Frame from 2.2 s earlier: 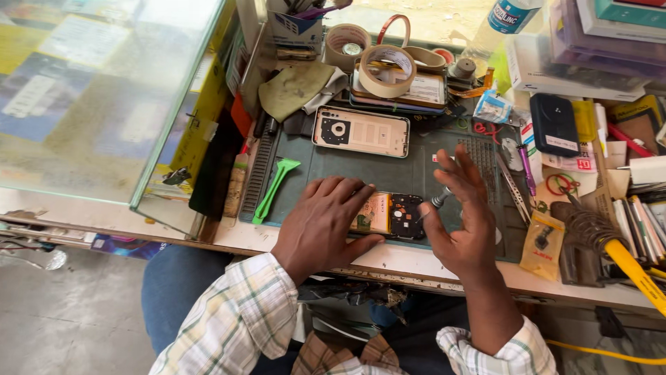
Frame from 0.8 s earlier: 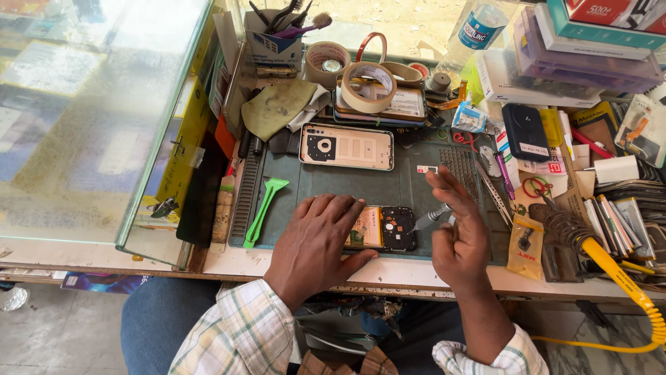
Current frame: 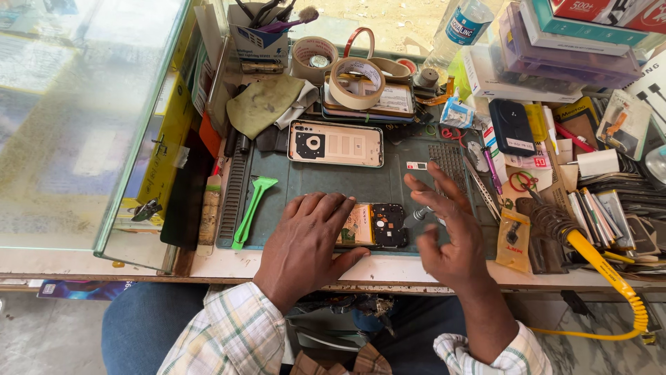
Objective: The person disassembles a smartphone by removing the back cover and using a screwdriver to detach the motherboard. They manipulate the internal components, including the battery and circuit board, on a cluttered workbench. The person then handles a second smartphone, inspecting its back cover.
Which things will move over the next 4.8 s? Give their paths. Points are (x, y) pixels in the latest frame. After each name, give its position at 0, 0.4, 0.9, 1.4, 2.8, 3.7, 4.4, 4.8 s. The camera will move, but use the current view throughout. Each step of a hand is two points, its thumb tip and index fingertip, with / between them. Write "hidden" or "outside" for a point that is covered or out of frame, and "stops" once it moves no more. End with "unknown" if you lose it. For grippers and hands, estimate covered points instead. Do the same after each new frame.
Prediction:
grey precision screwdriver: (418, 217) (416, 214) (432, 197) (385, 123) (393, 209) (395, 201) stops
right hand: (419, 225)/(415, 191) (411, 226)/(421, 184) (417, 208)/(444, 158) (373, 124)/(378, 122) (383, 222)/(387, 186) (394, 211)/(387, 176) stops

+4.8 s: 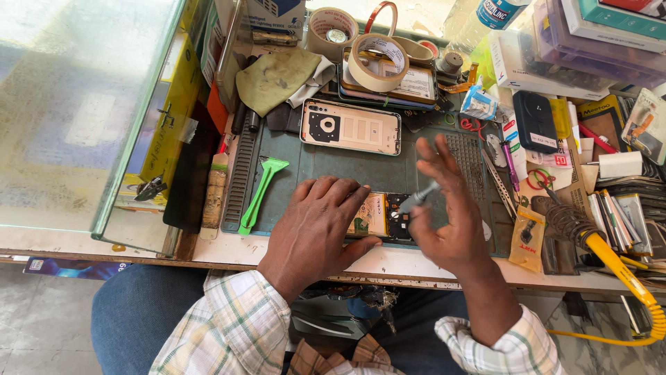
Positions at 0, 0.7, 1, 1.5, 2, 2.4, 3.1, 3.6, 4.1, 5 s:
grey precision screwdriver: (415, 199) (416, 199) (419, 202) (436, 141) (421, 114) (450, 159) (449, 183) (450, 185) (449, 186) (444, 181)
right hand: (420, 207)/(417, 167) (417, 210)/(422, 164) (416, 215)/(426, 162) (420, 150)/(444, 111) (412, 113)/(418, 107) (431, 164)/(462, 132) (431, 189)/(461, 153) (428, 190)/(462, 157) (424, 189)/(461, 158) (449, 189)/(456, 144)

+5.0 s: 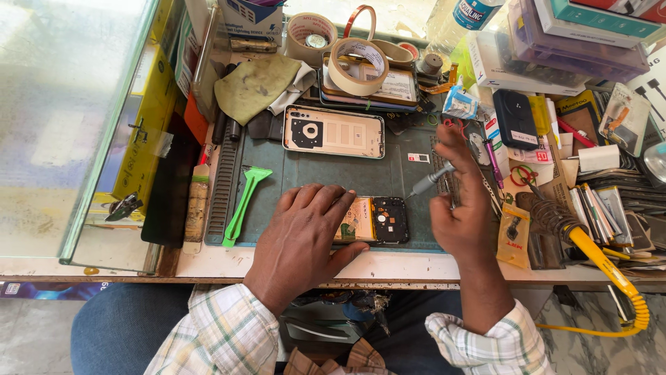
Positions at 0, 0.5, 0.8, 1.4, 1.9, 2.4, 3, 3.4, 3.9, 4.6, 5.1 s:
grey precision screwdriver: (427, 182) (425, 181) (423, 181) (424, 183) (436, 167) (400, 112) (426, 168) (419, 174) (416, 175) (413, 181) (412, 179)
right hand: (432, 190)/(435, 146) (438, 193)/(433, 146) (431, 187)/(430, 143) (420, 190)/(430, 158) (419, 177)/(446, 126) (384, 113)/(391, 109) (407, 173)/(416, 159) (399, 182)/(410, 171) (399, 184)/(406, 160) (419, 186)/(417, 145) (418, 185)/(416, 143)

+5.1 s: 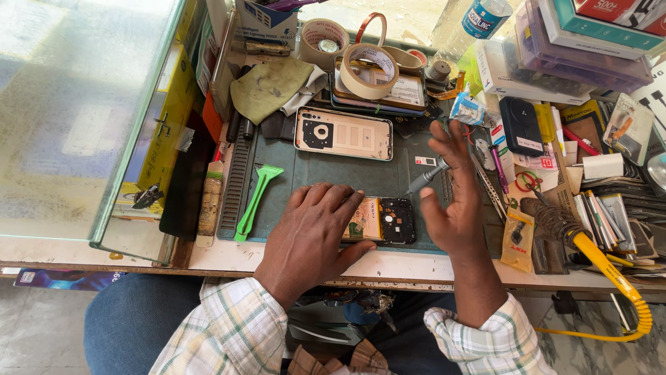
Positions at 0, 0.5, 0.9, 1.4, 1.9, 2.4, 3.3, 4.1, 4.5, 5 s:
grey precision screwdriver: (424, 180) (424, 179) (424, 180) (430, 176) (440, 160) (413, 114) (424, 174) (409, 187) (413, 181) (404, 186)
right hand: (428, 186)/(429, 145) (426, 185)/(432, 142) (430, 187)/(433, 142) (417, 184)/(443, 139) (422, 166)/(465, 117) (401, 119)/(409, 109) (406, 182)/(443, 138) (386, 193)/(411, 159) (403, 189)/(407, 158) (401, 192)/(406, 154)

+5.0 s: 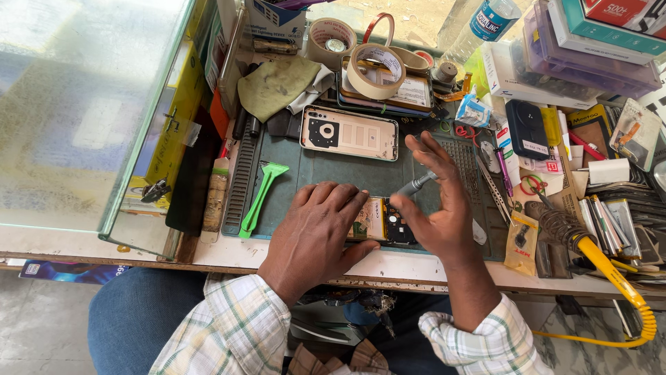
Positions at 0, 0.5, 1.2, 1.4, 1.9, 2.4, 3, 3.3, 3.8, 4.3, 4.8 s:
grey precision screwdriver: (412, 187) (417, 183) (414, 187) (414, 188) (414, 188) (418, 181) (437, 155) (418, 121) (460, 136) (449, 246) (445, 242)
right hand: (408, 193)/(414, 156) (415, 186)/(419, 150) (412, 189)/(418, 152) (417, 194)/(420, 152) (415, 193)/(419, 153) (402, 196)/(431, 143) (421, 161)/(436, 132) (404, 121)/(410, 119) (442, 147)/(431, 149) (422, 249)/(428, 209) (419, 247)/(426, 215)

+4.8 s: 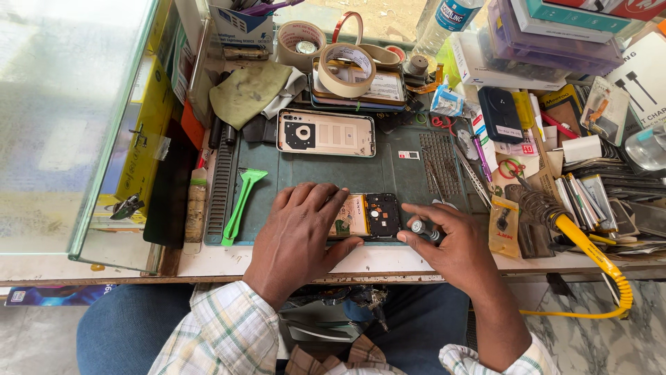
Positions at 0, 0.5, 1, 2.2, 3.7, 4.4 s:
grey precision screwdriver: (425, 229) (427, 231) (431, 233) (417, 257) (463, 199) (462, 197)
thin metal pry tool: (436, 182) (436, 182) (436, 182) (436, 182) (436, 182) (447, 235)
left hand: (359, 242)/(342, 189) (374, 262)/(367, 231) (377, 271)/(373, 230) (371, 272)/(373, 230) (371, 264)/(371, 226) (369, 264)/(373, 225)
right hand: (400, 236)/(404, 205) (398, 238)/(405, 217) (405, 239)/(408, 224) (408, 249)/(402, 236) (446, 197)/(457, 196) (438, 241)/(436, 226)

